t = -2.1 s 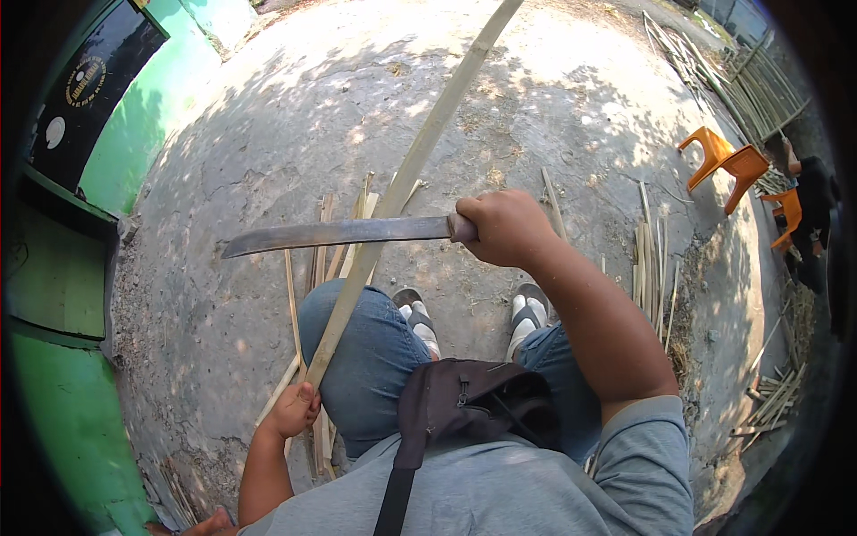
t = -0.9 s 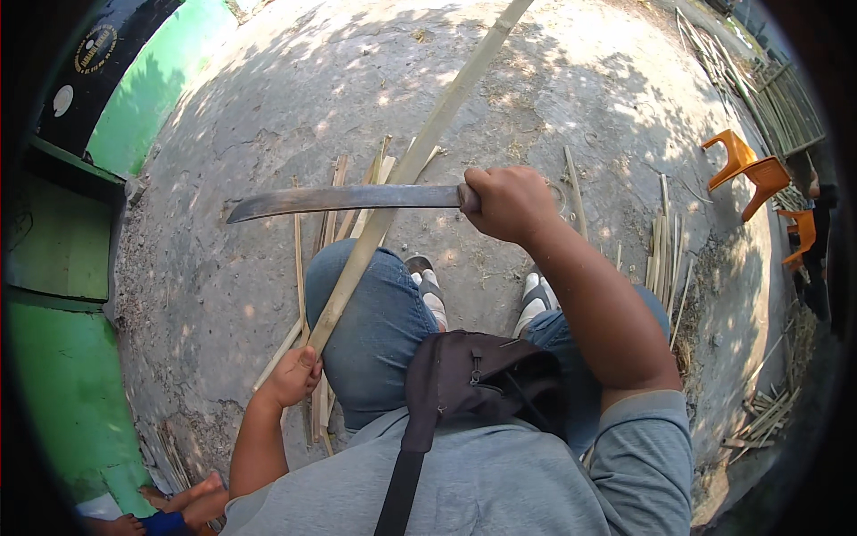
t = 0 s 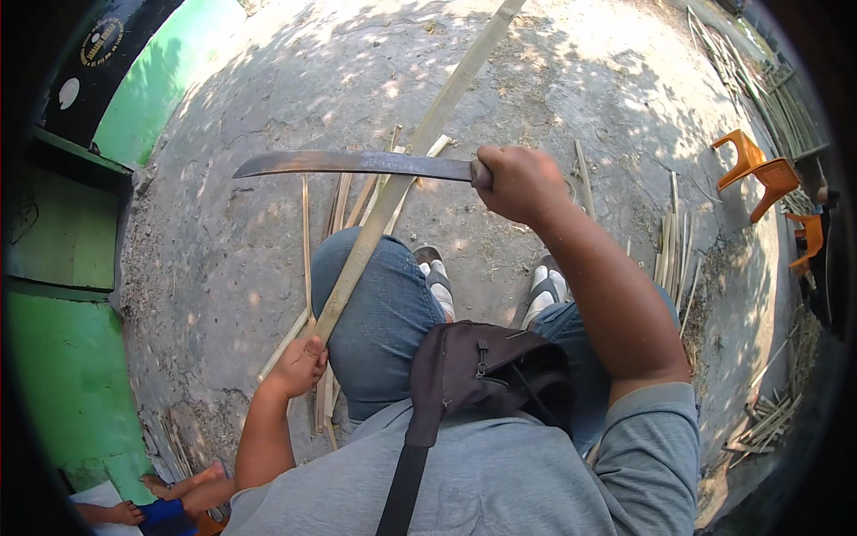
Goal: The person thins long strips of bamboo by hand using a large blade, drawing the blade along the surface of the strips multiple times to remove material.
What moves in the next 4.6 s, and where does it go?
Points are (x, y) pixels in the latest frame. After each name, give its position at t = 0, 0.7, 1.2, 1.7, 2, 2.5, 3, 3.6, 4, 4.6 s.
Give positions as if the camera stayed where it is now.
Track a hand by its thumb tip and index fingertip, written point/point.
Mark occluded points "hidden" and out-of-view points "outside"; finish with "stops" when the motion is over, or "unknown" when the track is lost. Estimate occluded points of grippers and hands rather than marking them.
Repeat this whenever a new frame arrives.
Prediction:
machete with wooden handle: (380, 163) (386, 157) (399, 127) (425, 112) (391, 154) (397, 161) (398, 144) (410, 160) (452, 63) (428, 102)
long bamboo strip: (418, 150) (420, 147) (415, 152) (428, 146) (422, 137) (423, 142) (426, 130) (433, 132) (435, 123) (427, 133)
right hand: (482, 171)/(492, 169) (487, 176)/(498, 176) (497, 169)/(500, 167) (521, 146)/(525, 148) (503, 165)/(506, 164) (513, 159)/(524, 161) (514, 152)/(524, 152) (521, 158)/(526, 156) (545, 137)/(552, 137) (534, 146)/(539, 148)

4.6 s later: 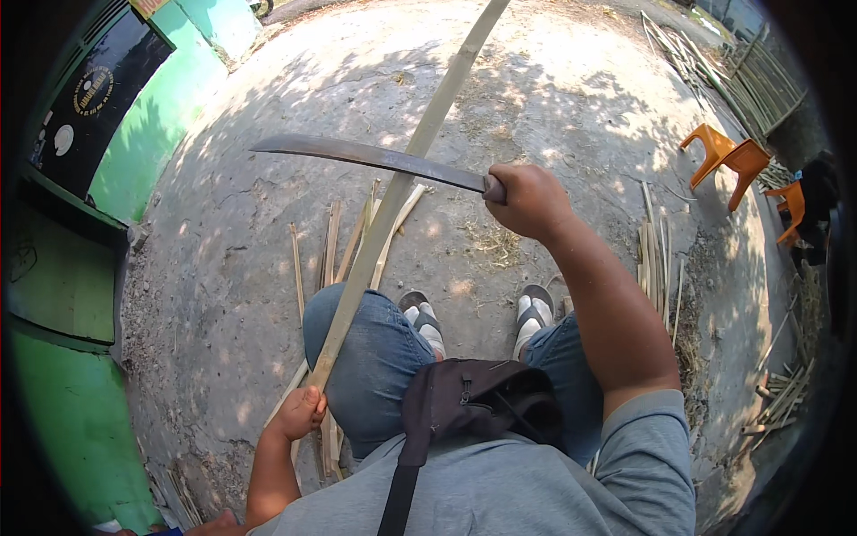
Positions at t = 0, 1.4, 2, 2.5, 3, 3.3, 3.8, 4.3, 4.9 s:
machete with wooden handle: (394, 161) (381, 198) (392, 183) (430, 117) (429, 89) (418, 99) (376, 199) (366, 190) (367, 241)
long bamboo strip: (399, 188) (400, 181) (404, 180) (403, 183) (390, 171) (399, 149) (448, 143) (429, 141) (397, 181)
left hand: (314, 381)/(320, 410) (312, 385)/(317, 410) (311, 381)/(315, 410) (313, 380)/(318, 409) (308, 361)/(319, 391) (365, 321)/(347, 333) (390, 271)/(378, 285) (355, 282)/(342, 293) (313, 414)/(307, 420)
right hand: (492, 188)/(498, 188) (485, 195)/(487, 195) (490, 189)/(493, 187) (512, 173)/(519, 171) (509, 169)/(524, 168) (519, 163)/(528, 161) (480, 204)/(489, 199) (467, 202)/(479, 198) (464, 225)/(474, 220)

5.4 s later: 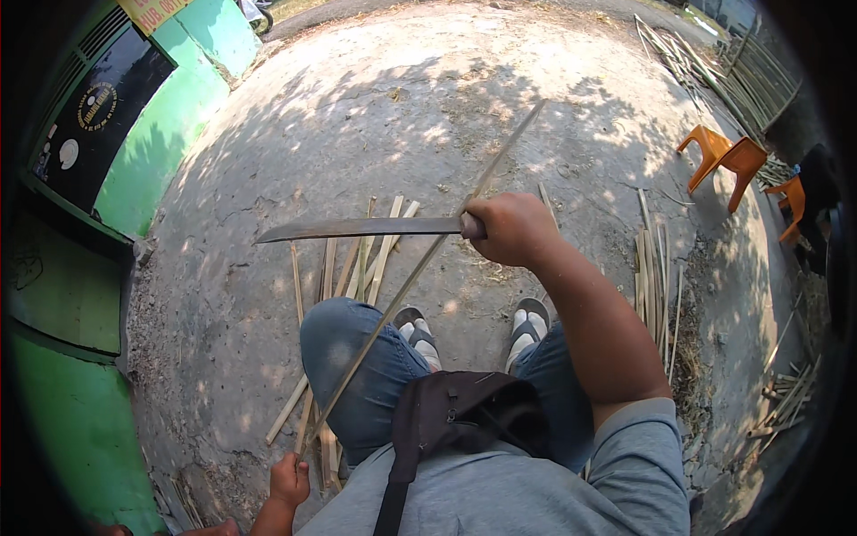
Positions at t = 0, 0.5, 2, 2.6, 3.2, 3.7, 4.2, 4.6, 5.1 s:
machete with wooden handle: (386, 226) (391, 197) (397, 195) (390, 192) (399, 177) (407, 168) (396, 203) (390, 203) (393, 186)
long bamboo strip: (423, 263) (409, 246) (404, 239) (400, 232) (402, 230) (405, 238) (405, 251) (407, 255) (407, 245)
left hand: (309, 459)/(301, 463) (319, 458)/(312, 465) (325, 454)/(318, 458) (322, 454)/(314, 459) (323, 452)/(317, 455) stops
right hand: (478, 228)/(480, 223) (485, 212)/(490, 214) (493, 201)/(500, 204) (490, 197)/(498, 199) (498, 195)/(501, 201) (499, 194)/(505, 200) (493, 208)/(498, 210) (486, 201)/(493, 202) (493, 193)/(500, 198)

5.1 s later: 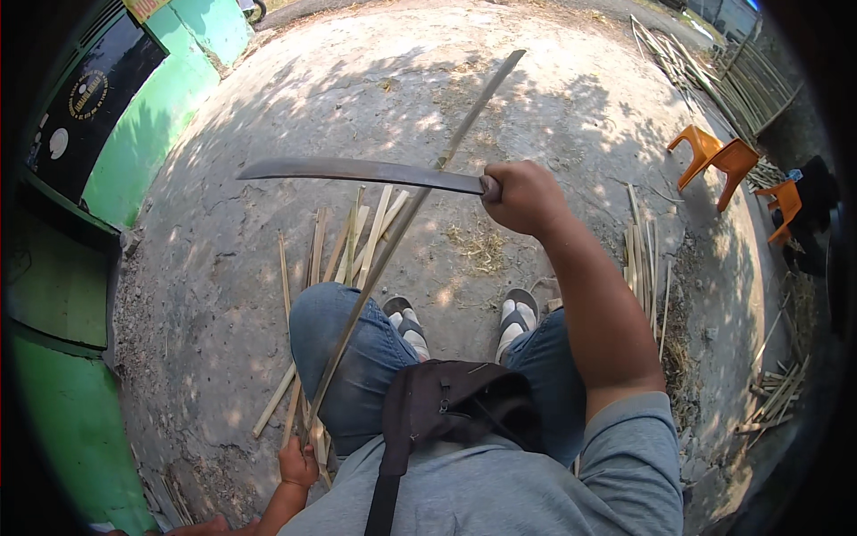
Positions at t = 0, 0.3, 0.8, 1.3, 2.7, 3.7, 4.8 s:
machete with wooden handle: (388, 173) (372, 195) (390, 156) (415, 136) (403, 192) (461, 47) (325, 222)
long bamboo strip: (398, 234) (400, 229) (401, 229) (399, 238) (402, 241) (346, 185) (283, 168)
left hand: (315, 443)/(306, 445) (314, 442)/(306, 444) (314, 444)/(306, 446) (313, 444)/(304, 448) (308, 444)/(302, 445) (290, 414)/(307, 439) (281, 394)/(299, 412)
right hand: (488, 182)/(494, 188) (475, 200)/(481, 199) (489, 177)/(497, 182) (504, 171)/(508, 172) (505, 185)/(507, 185) (483, 177)/(544, 84) outside/(531, 146)

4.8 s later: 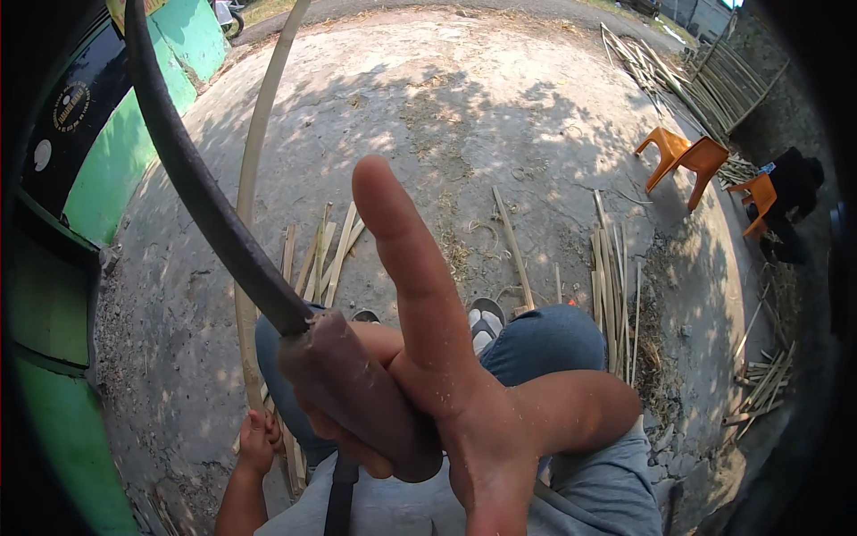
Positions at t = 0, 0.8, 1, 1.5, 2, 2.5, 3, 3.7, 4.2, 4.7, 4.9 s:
machete with wooden handle: (228, 234) (436, 105) (424, 134) (409, 145) (446, 103) (416, 143) (385, 119) (306, 270) (299, 290) (324, 213) (299, 257)
long bamboo strip: (246, 188) (291, 187) (311, 170) (401, 198) (419, 177) (387, 168) (310, 200) (327, 249) (329, 263) (331, 262) (334, 247)
left hand: (250, 405)/(269, 424) (262, 391)/(286, 417) (269, 390)/(292, 414) (291, 397)/(310, 422) (326, 405)/(302, 397) (306, 371)/(297, 377) (289, 381)/(286, 395) (287, 430)/(292, 445) (292, 428)/(289, 442) stops
right hand: outside/(412, 157) (416, 167)/(424, 127) (405, 171)/(406, 162) (410, 155)/(393, 181) (413, 151)/(400, 172) (391, 179)/(410, 154) (437, 198)/(443, 145) (378, 275)/(394, 268) (382, 271)/(392, 263) (399, 230)/(412, 228) (387, 257)/(398, 251)

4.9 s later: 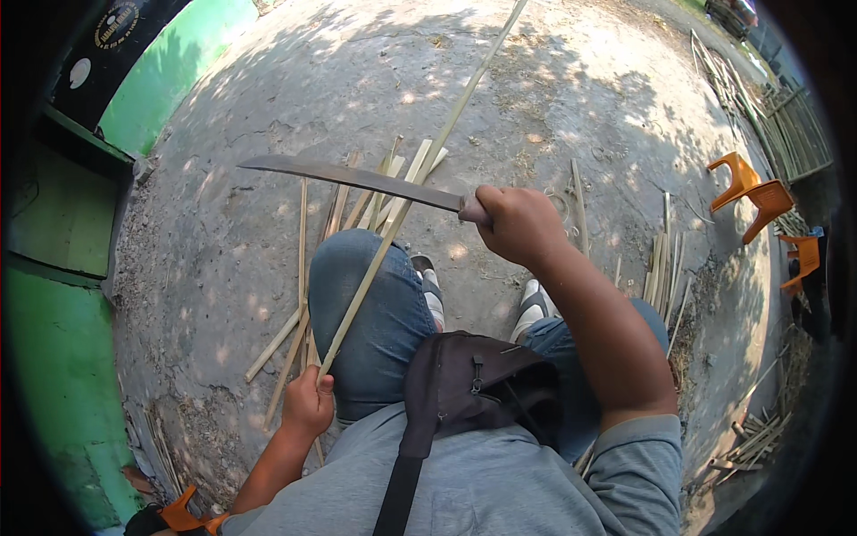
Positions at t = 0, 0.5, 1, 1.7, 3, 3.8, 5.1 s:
machete with wooden handle: (382, 184) (372, 210) (370, 204) (411, 149) (419, 167) (432, 135) (402, 153)
long bamboo strip: (418, 180) (417, 191) (422, 189) (421, 182) (421, 187) (437, 188) (421, 175)
right hand: (484, 205)/(497, 202) (478, 214)/(487, 211) (474, 214)/(483, 208) (501, 185)/(511, 180) (525, 187)/(532, 184) (524, 173)/(533, 171) (513, 170)/(519, 171)

